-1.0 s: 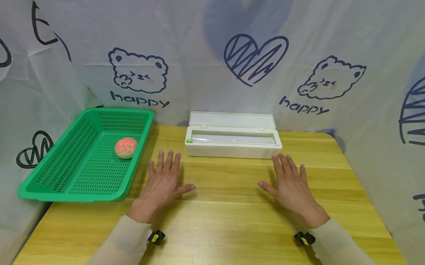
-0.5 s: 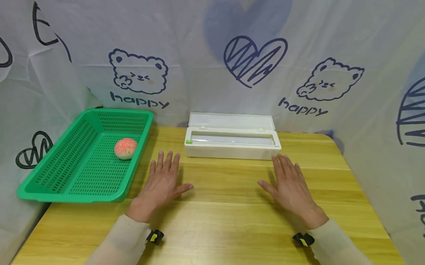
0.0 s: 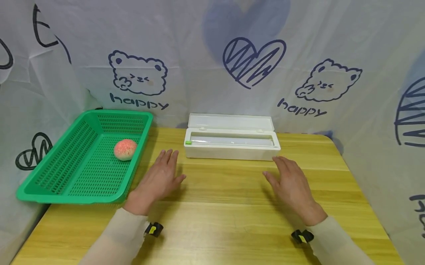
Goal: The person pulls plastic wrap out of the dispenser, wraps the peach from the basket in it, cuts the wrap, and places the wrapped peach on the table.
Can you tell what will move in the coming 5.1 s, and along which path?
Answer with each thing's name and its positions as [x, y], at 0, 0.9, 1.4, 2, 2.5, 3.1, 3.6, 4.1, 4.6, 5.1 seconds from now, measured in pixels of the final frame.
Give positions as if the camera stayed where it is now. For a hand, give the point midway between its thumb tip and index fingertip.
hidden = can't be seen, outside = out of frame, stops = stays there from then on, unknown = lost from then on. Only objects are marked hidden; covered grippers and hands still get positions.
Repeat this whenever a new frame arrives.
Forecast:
clear plastic wrap sheet: [231, 141] [231, 141] [231, 141] [229, 142] [229, 141] [230, 139] [232, 134] [232, 133] [233, 132] [234, 128]
left hand: [181, 162] [194, 140] [192, 143] [191, 138] [193, 131] [192, 128] [193, 122] [195, 117] [192, 116] [188, 111]
right hand: [265, 164] [258, 150] [255, 147] [254, 147] [255, 143] [258, 143] [262, 130] [262, 132] [269, 127] [275, 115]

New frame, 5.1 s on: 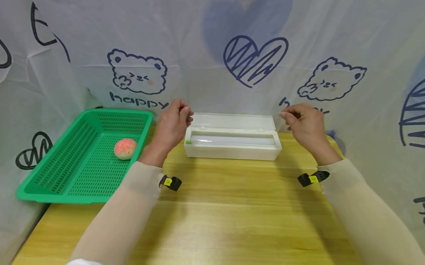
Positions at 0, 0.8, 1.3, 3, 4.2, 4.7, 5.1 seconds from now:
clear plastic wrap sheet: [234, 128] [239, 123] [243, 121] [247, 174] [233, 214] stops
left hand: [188, 111] [184, 98] [181, 92] [157, 190] outside unknown
right hand: [277, 115] [296, 101] [312, 94] [339, 181] outside unknown

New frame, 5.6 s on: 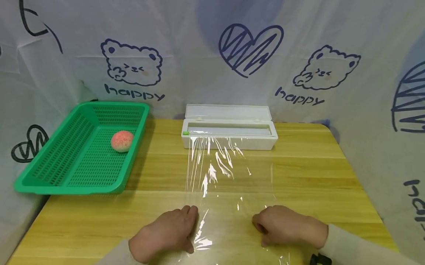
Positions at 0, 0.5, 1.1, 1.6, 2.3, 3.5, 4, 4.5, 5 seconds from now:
pink and cream peach: [122, 141] [122, 141] [122, 141] [122, 141] [122, 141] [125, 142] [120, 140] [142, 125] [208, 182]
left hand: [192, 231] [194, 224] [195, 218] [191, 211] [157, 144] [125, 137] [120, 136] [141, 126] [206, 181]
right hand: [260, 234] [263, 235] [257, 215] [254, 210] [247, 192] [244, 194] [243, 194] [243, 186] [241, 190]

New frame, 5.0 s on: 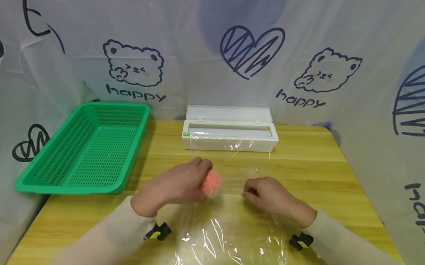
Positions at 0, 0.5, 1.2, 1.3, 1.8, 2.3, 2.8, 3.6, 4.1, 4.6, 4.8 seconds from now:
pink and cream peach: [209, 183] [228, 222] [232, 234] [233, 236] [233, 239] [232, 240] [232, 239] stops
clear plastic wrap sheet: [230, 202] [230, 202] [230, 202] [230, 202] [230, 202] [230, 202] [230, 202] [226, 200] [225, 197] [225, 195] [225, 193]
left hand: [206, 182] [224, 218] [230, 230] [230, 231] [230, 235] [204, 251] [184, 263] [184, 245] [194, 230] [236, 237] [235, 231]
right hand: [241, 192] [240, 194] [239, 198] [239, 198] [235, 218] [229, 236] [245, 242] [266, 244] [261, 232] [261, 231] [260, 227]

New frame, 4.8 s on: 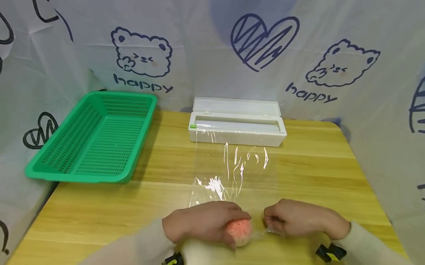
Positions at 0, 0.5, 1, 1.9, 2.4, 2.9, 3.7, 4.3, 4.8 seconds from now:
pink and cream peach: [238, 230] [236, 220] [235, 215] [234, 207] [236, 205] [233, 199] [234, 191] [234, 186] [234, 184]
clear plastic wrap sheet: [236, 187] [237, 181] [237, 176] [236, 173] [236, 170] [236, 168] [237, 164] stops
left hand: [241, 225] [238, 210] [234, 204] [221, 179] [234, 199] [232, 197] [233, 186] [222, 173] [199, 164]
right hand: [267, 223] [259, 202] [234, 216] [229, 203] [230, 200] [234, 192] [233, 188] [234, 183] [234, 182]

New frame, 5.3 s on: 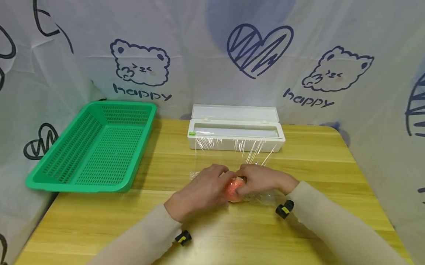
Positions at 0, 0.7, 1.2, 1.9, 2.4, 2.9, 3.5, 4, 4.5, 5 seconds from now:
pink and cream peach: [235, 189] [234, 181] [231, 176] [233, 169] [234, 166] [233, 158] stops
clear plastic wrap sheet: [236, 163] [234, 161] [233, 162] [234, 160] [234, 158] [233, 153] stops
left hand: [230, 185] [232, 180] [226, 171] [228, 158] [230, 166] [229, 157] [227, 152] [226, 152] [223, 153] [219, 146]
right hand: [234, 186] [233, 177] [232, 176] [231, 166] [233, 163] [230, 155] [229, 151] stops

